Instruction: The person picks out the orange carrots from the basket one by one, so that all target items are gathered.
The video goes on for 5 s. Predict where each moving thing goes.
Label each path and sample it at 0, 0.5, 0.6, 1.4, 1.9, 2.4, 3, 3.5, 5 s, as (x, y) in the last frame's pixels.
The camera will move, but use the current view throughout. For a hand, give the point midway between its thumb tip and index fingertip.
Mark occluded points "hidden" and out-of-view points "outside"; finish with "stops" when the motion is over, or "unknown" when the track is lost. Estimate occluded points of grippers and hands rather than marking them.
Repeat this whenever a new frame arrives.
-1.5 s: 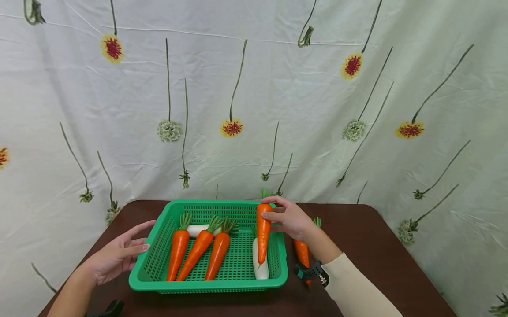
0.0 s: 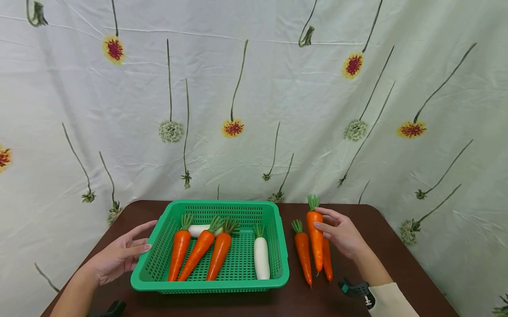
orange carrot: (316, 237) (330, 244) (334, 244) (342, 250) (339, 250) stops
right hand: (303, 217) (316, 223) (319, 223) (329, 230) (325, 233) (325, 233) (324, 225) (309, 214) (249, 220)

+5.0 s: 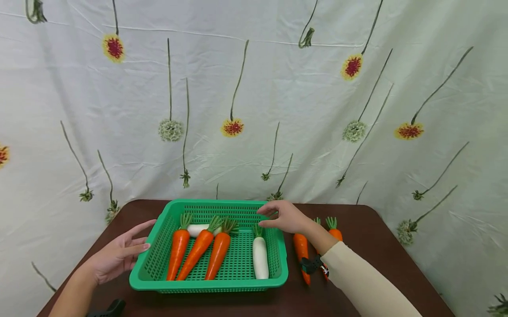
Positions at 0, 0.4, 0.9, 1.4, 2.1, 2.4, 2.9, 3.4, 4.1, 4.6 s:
orange carrot: (218, 253) (218, 253) (218, 253) (218, 253) (218, 253) (218, 253) (218, 254) (222, 251) (228, 246) (236, 239)
right hand: (248, 219) (234, 227) (224, 227) (217, 226) (209, 239) (208, 241) (208, 241) (211, 236) (216, 227) (221, 218)

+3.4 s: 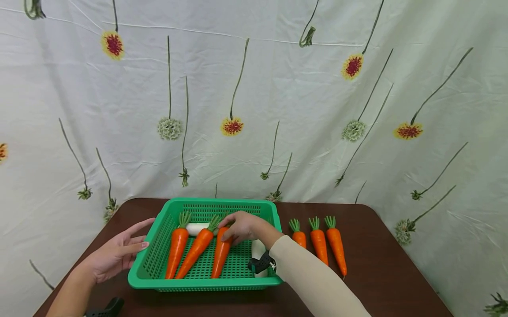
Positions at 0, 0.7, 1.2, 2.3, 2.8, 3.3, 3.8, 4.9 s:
orange carrot: (221, 250) (227, 244) (235, 237) (256, 229) (271, 230) (293, 229) (314, 234) (351, 243)
right hand: (210, 235) (216, 225) (221, 217) (240, 206) (257, 209) (281, 207) (303, 213) (338, 225)

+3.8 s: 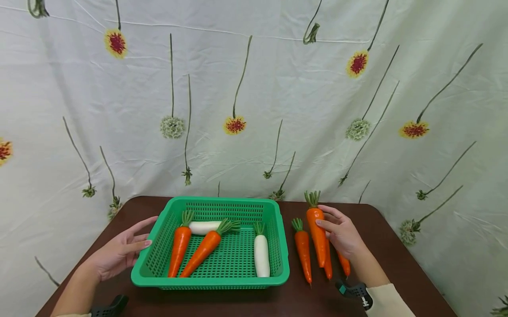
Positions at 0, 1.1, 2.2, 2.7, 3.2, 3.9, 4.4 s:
orange carrot: (317, 234) (354, 244) (356, 247) stops
right hand: (306, 213) (341, 225) (342, 231) (344, 231) (345, 228) (323, 218) (299, 220)

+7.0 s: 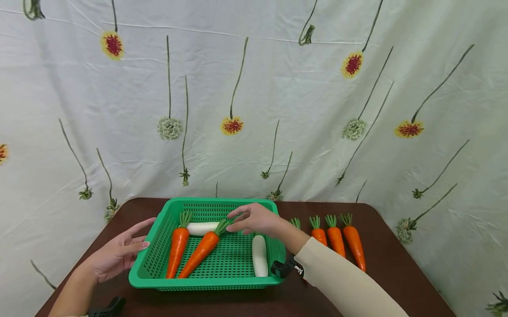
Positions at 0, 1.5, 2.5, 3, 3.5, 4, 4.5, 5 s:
orange carrot: (202, 251) (200, 253) (205, 249) (213, 247) (216, 243) (222, 240) (228, 235) (247, 233)
right hand: (218, 224) (198, 237) (201, 233) (204, 228) (205, 223) (210, 220) (217, 214) (233, 209)

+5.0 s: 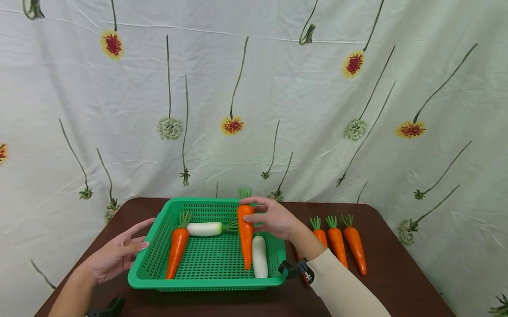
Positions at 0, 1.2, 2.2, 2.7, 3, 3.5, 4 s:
orange carrot: (246, 233) (297, 234) (340, 239) (358, 240) (364, 239) (371, 241) (370, 243)
right hand: (232, 210) (283, 212) (325, 218) (341, 219) (348, 218) (353, 223) (356, 229)

